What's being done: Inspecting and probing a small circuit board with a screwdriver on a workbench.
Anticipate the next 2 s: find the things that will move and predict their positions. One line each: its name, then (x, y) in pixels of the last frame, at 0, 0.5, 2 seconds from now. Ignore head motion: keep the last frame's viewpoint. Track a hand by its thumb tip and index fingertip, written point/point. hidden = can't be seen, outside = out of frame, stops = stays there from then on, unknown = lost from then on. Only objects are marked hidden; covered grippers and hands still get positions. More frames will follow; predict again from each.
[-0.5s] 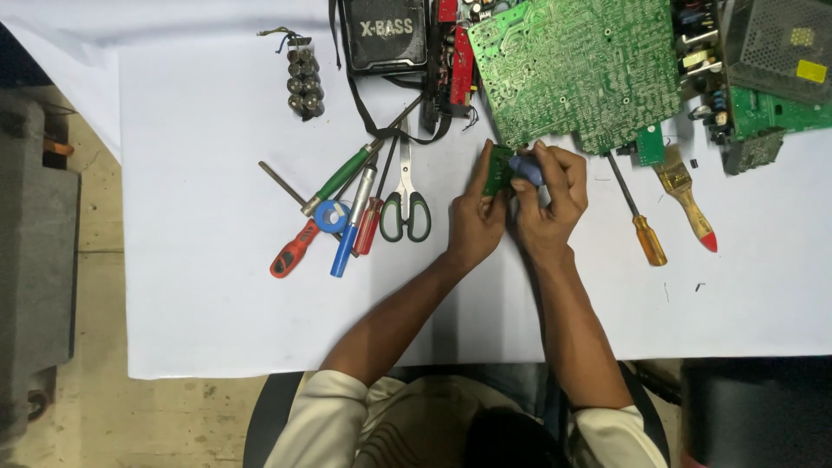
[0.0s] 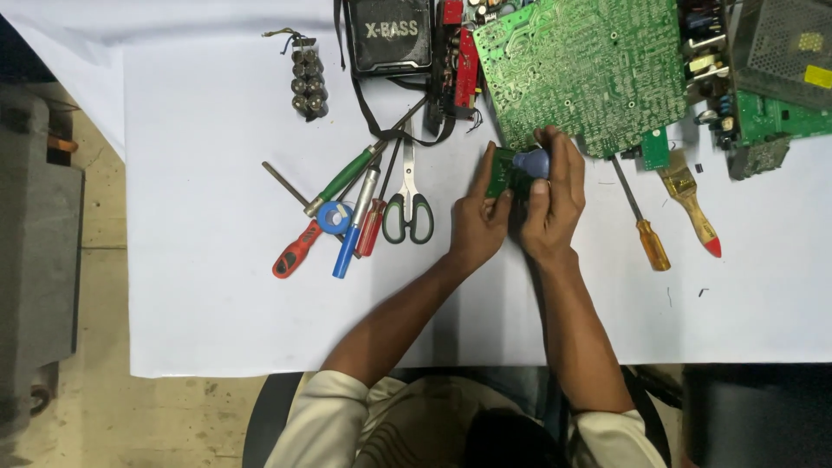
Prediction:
blue-handled screwdriver: (532, 164) (530, 160) (573, 163)
right hand: (544, 179)/(558, 133) (539, 171)/(553, 133) (578, 172)/(604, 139)

